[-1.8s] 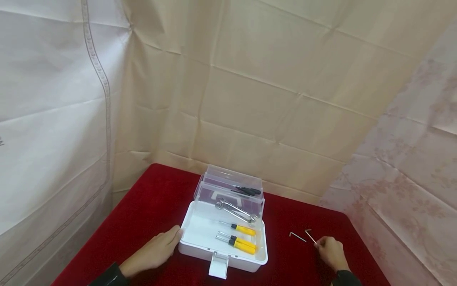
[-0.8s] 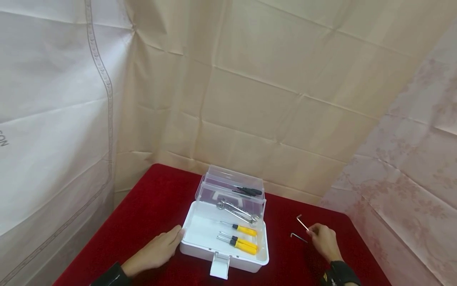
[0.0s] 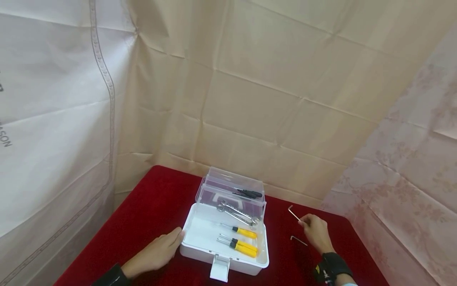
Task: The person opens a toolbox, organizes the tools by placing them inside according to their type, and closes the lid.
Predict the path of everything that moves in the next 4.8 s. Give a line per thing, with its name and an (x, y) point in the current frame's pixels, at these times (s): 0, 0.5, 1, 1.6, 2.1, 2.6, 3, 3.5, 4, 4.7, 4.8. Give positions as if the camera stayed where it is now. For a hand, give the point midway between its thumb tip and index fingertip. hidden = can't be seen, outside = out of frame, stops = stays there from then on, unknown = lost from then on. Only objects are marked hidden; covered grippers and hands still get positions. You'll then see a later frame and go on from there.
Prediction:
long silver hex key: (294, 214) (288, 207) (284, 202) (277, 195) (271, 190) (260, 187) (254, 186) (250, 188) hidden hidden hidden
right hand: (300, 222) (294, 214) (289, 208) (284, 202) (277, 196) (268, 190) (263, 189) (259, 189) (271, 195) (305, 248) (305, 250)

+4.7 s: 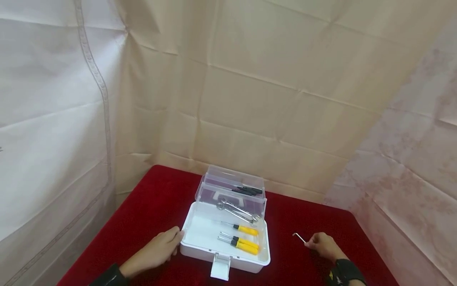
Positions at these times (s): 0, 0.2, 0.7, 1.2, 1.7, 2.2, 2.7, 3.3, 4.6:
short silver hex key: (301, 238) (300, 237) (302, 239) (302, 232) (301, 224) (293, 210) (287, 204) (283, 197) (260, 182)

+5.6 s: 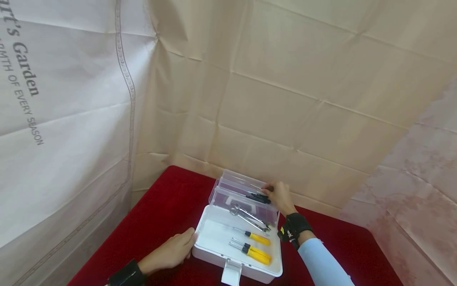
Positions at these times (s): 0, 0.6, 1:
right hand: (263, 190) (283, 197) (277, 220)

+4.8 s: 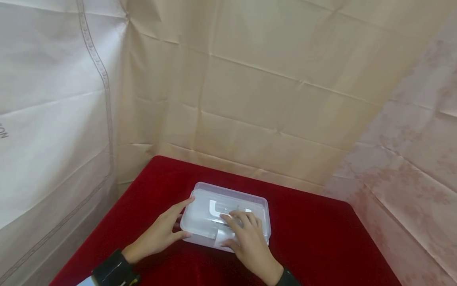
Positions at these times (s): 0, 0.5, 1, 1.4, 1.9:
white plastic toolbox with clear lid: (227, 218) (227, 218) (227, 217) (227, 219) (239, 212)
left hand: (192, 217) (193, 217) (193, 217) (193, 218) (207, 214)
right hand: (221, 230) (219, 230) (220, 230) (258, 225) (263, 226)

